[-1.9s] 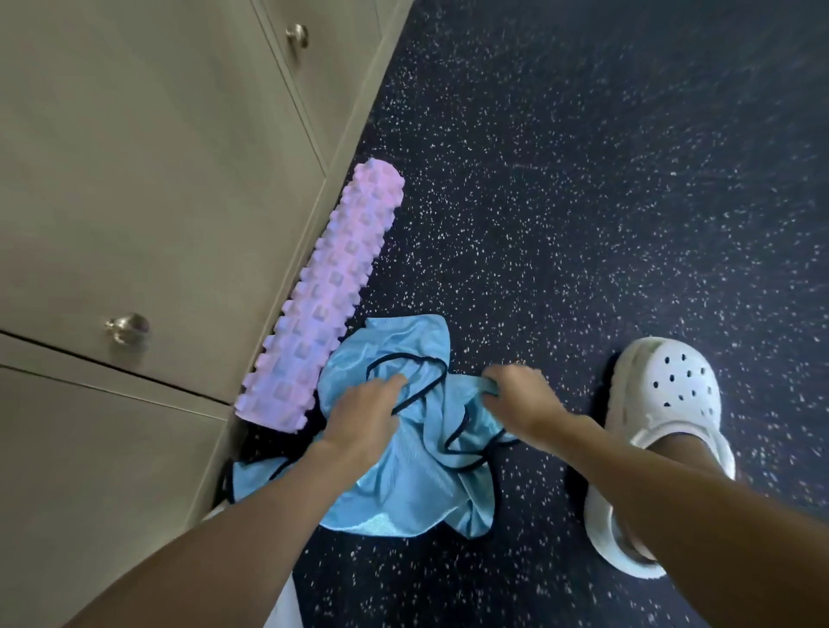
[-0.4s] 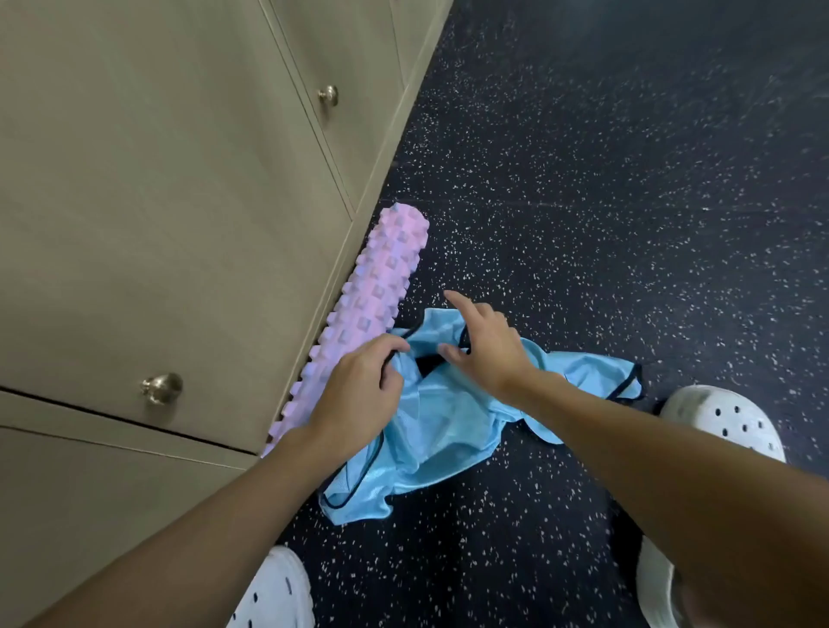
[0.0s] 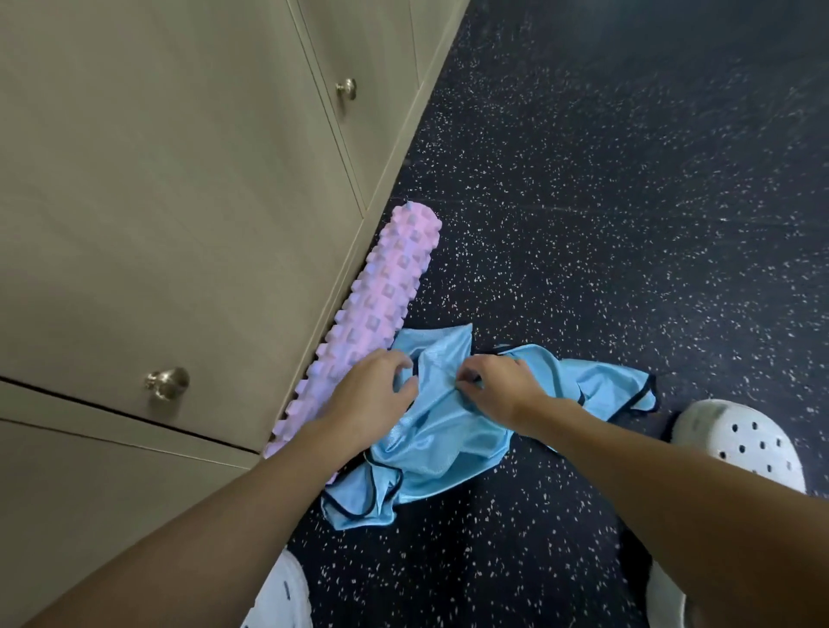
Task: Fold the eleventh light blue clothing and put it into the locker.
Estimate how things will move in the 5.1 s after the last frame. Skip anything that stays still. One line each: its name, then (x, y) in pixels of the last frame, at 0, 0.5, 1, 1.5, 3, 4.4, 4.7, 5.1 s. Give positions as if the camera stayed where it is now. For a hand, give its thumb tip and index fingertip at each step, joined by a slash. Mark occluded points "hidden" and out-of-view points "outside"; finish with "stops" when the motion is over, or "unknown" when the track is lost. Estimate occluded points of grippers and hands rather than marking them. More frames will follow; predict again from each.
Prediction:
light blue vest with black trim: (443, 427) (445, 424) (441, 373) hidden hidden hidden hidden hidden
left hand: (414, 376)/(412, 368) (421, 345)/(429, 339) (371, 153)/(389, 145) unknown
right hand: (460, 380)/(461, 388) (460, 348)/(462, 322) (471, 125)/(462, 134) unknown

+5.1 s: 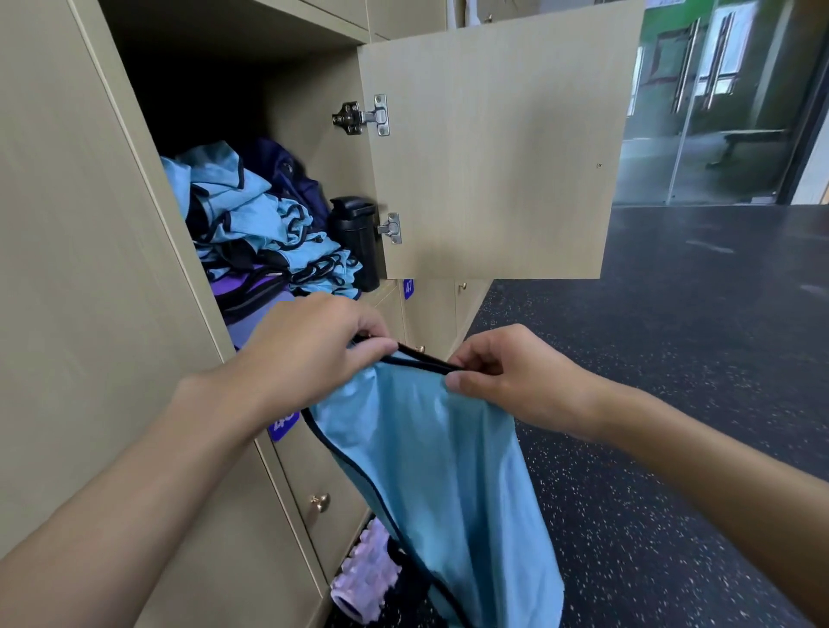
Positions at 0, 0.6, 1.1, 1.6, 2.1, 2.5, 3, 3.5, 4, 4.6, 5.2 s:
light blue vest with black trim: (453, 479) (461, 479) (467, 493) (475, 496) (449, 492) (463, 494) (455, 473) (464, 478) (471, 493) (450, 480) (445, 492)
left hand: (396, 338)/(386, 349) (372, 325)/(376, 332) (442, 378)/(441, 390) (464, 400)/(475, 382) (436, 389)/(437, 368) (453, 369)/(453, 377) (455, 362)/(456, 372) (454, 351)/(450, 361) (499, 377)/(487, 349) (441, 341)/(448, 353) (461, 341)/(474, 347)
right hand: (443, 377)/(449, 387) (462, 367)/(472, 377) (456, 393)/(466, 392) (465, 399)/(455, 386) (482, 364)/(487, 367) (484, 368)/(480, 361) (490, 329)/(483, 330) (492, 353)/(478, 321) (501, 321)/(502, 335) (502, 344)/(495, 359) (469, 369)/(431, 338)

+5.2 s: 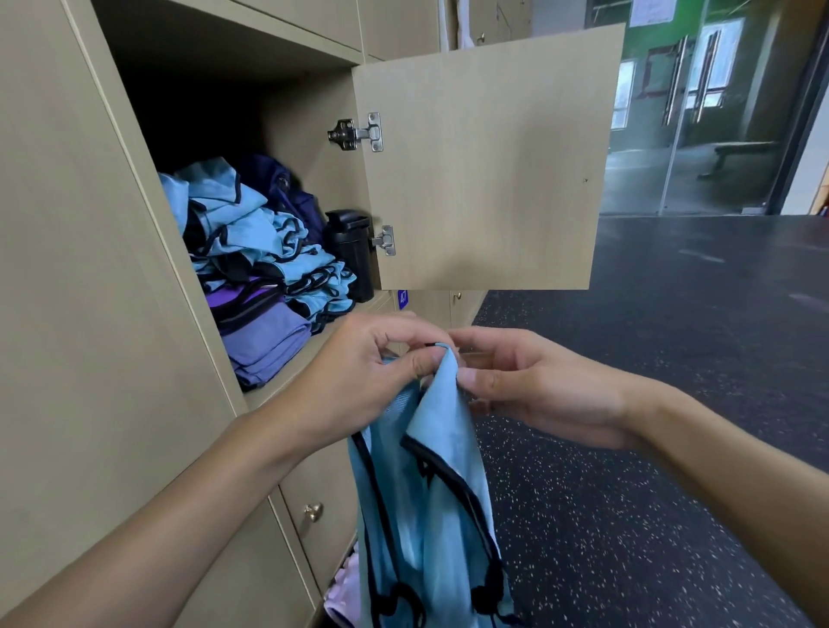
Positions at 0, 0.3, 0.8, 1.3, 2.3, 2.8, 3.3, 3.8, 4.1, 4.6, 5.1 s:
light blue vest with black trim: (430, 499) (437, 492) (432, 486) (466, 492) (510, 485) (495, 478) (459, 441) (487, 441) (489, 448) (472, 465) (461, 458)
left hand: (446, 352)/(458, 358) (452, 338)/(433, 341) (432, 348)/(428, 355) (430, 339)/(456, 311) (472, 390)/(431, 375) (429, 348)/(421, 362) (405, 285)/(399, 295) (442, 331)/(380, 267) (424, 332)/(370, 265) (435, 354)/(393, 274) (407, 325)/(380, 270)
right hand: (454, 379)/(419, 349) (456, 361)/(446, 372) (477, 345)/(470, 359) (451, 379)/(435, 381) (462, 333)/(456, 339) (465, 336)/(477, 346) (481, 307)/(501, 300) (478, 312)/(495, 245) (453, 346)/(489, 254) (468, 346)/(501, 248) (462, 378)/(458, 280)

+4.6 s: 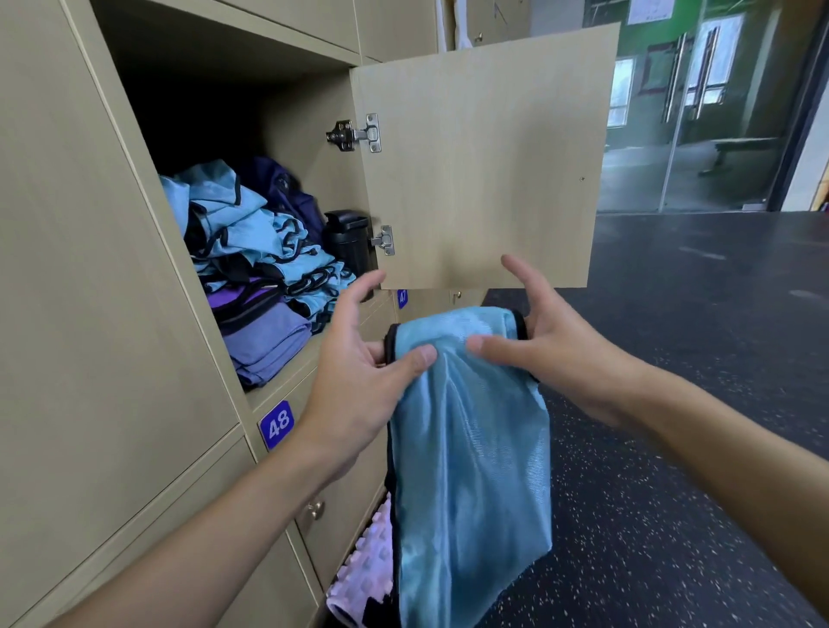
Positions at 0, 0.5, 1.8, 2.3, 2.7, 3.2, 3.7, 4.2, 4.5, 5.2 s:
light blue vest with black trim: (469, 460) (458, 453) (434, 423) (500, 452) (447, 434) (493, 466) (457, 450) (476, 442) (448, 444) (444, 442)
left hand: (432, 352)/(390, 273) (405, 323)/(377, 270) (408, 317)/(377, 272) (474, 407)/(396, 296) (398, 331)/(362, 271) (466, 404)/(390, 294) (401, 327)/(340, 278) (419, 349)/(342, 284) (393, 337)/(390, 309) (405, 359)/(398, 358)
right hand: (464, 344)/(497, 247) (459, 375)/(454, 279) (454, 365)/(485, 260) (459, 334)/(503, 250) (464, 351)/(501, 263) (454, 349)/(496, 253) (468, 359)/(491, 276) (475, 363)/(509, 263) (489, 338)/(493, 320) (493, 342)/(500, 349)

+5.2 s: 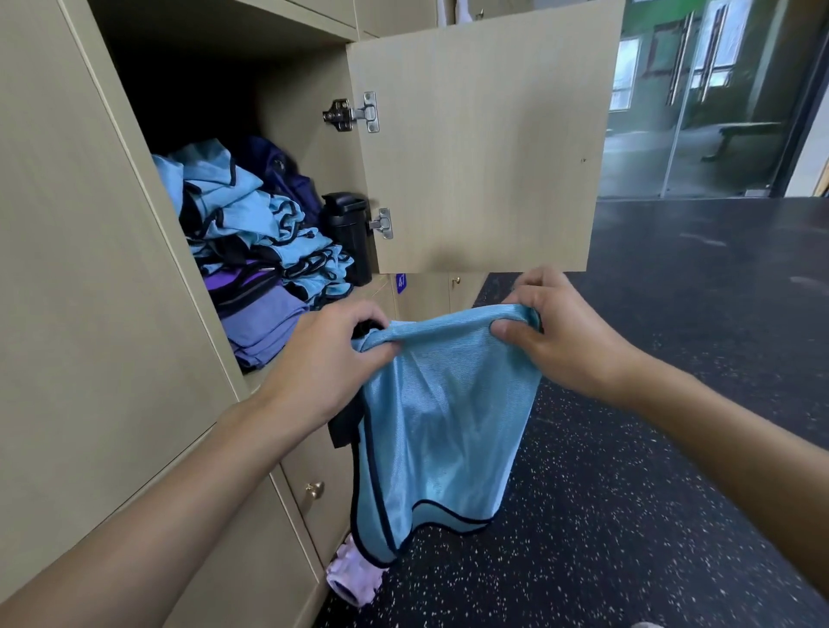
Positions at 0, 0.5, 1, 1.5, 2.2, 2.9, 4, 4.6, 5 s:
light blue vest with black trim: (440, 421) (462, 416) (449, 434) (425, 380) (436, 387) (461, 395) (455, 349) (405, 299) (364, 229)
left hand: (402, 339)/(395, 339) (409, 342)/(392, 360) (425, 303)/(412, 342) (393, 293)/(387, 278) (439, 324)/(369, 236) (451, 363)/(423, 275) (447, 372)/(432, 299) (401, 289)/(382, 269) (350, 217)/(338, 210)
right hand: (491, 323)/(497, 329) (495, 315)/(510, 328) (424, 350)/(422, 361) (430, 368)/(445, 286) (434, 353)/(459, 272) (451, 320)/(449, 295) (447, 374)/(446, 280) (408, 319)/(424, 232) (375, 225)/(397, 171)

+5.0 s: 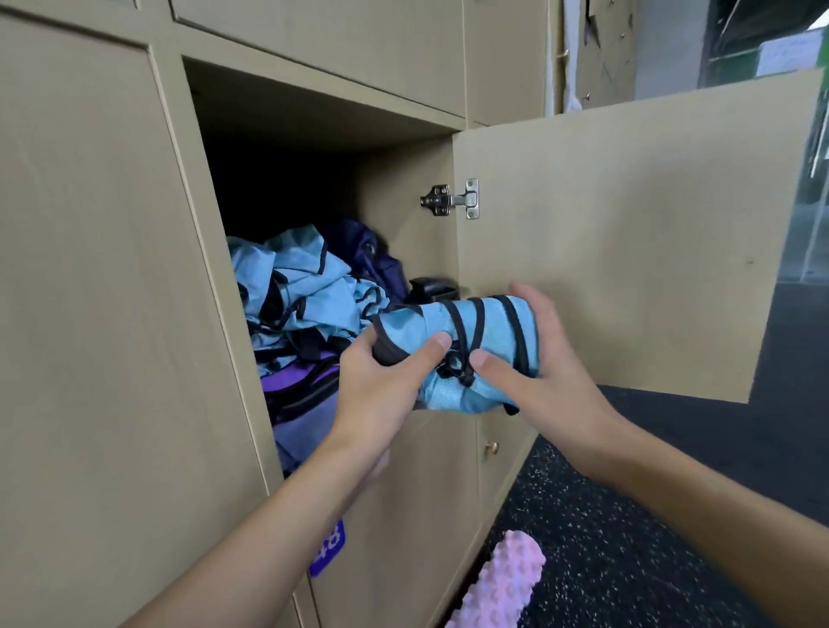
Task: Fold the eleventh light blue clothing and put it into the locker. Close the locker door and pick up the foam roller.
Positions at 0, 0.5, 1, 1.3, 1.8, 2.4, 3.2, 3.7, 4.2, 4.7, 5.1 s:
light blue vest with black trim: (460, 347) (360, 249) (288, 251) (288, 273) (286, 286) (289, 265) (290, 262) (290, 262) (290, 262) (290, 262) hidden
wooden locker door number 33: (622, 246) (622, 246) (622, 246) (622, 246) (622, 246) (622, 246) (622, 246) (622, 246) (724, 220) (695, 281) (462, 308)
left hand: (445, 337)/(431, 324) (368, 240)/(332, 203) (312, 237)/(276, 227) (304, 260)/(272, 257) (297, 280)/(274, 266) (305, 258)/(275, 237) (477, 261)/(447, 229) (770, 225)/(749, 180) outside (789, 253)/(773, 163) (462, 296)/(433, 178)
right hand: (475, 349)/(509, 282) (378, 251)/(393, 200) (320, 235)/(316, 226) (310, 262)/(311, 246) (308, 280)/(305, 265) (318, 261)/(321, 238) (486, 283)/(481, 259) (784, 260)/(820, 215) (808, 272)/(774, 247) (772, 309)/(727, 321) (477, 360)/(465, 344)

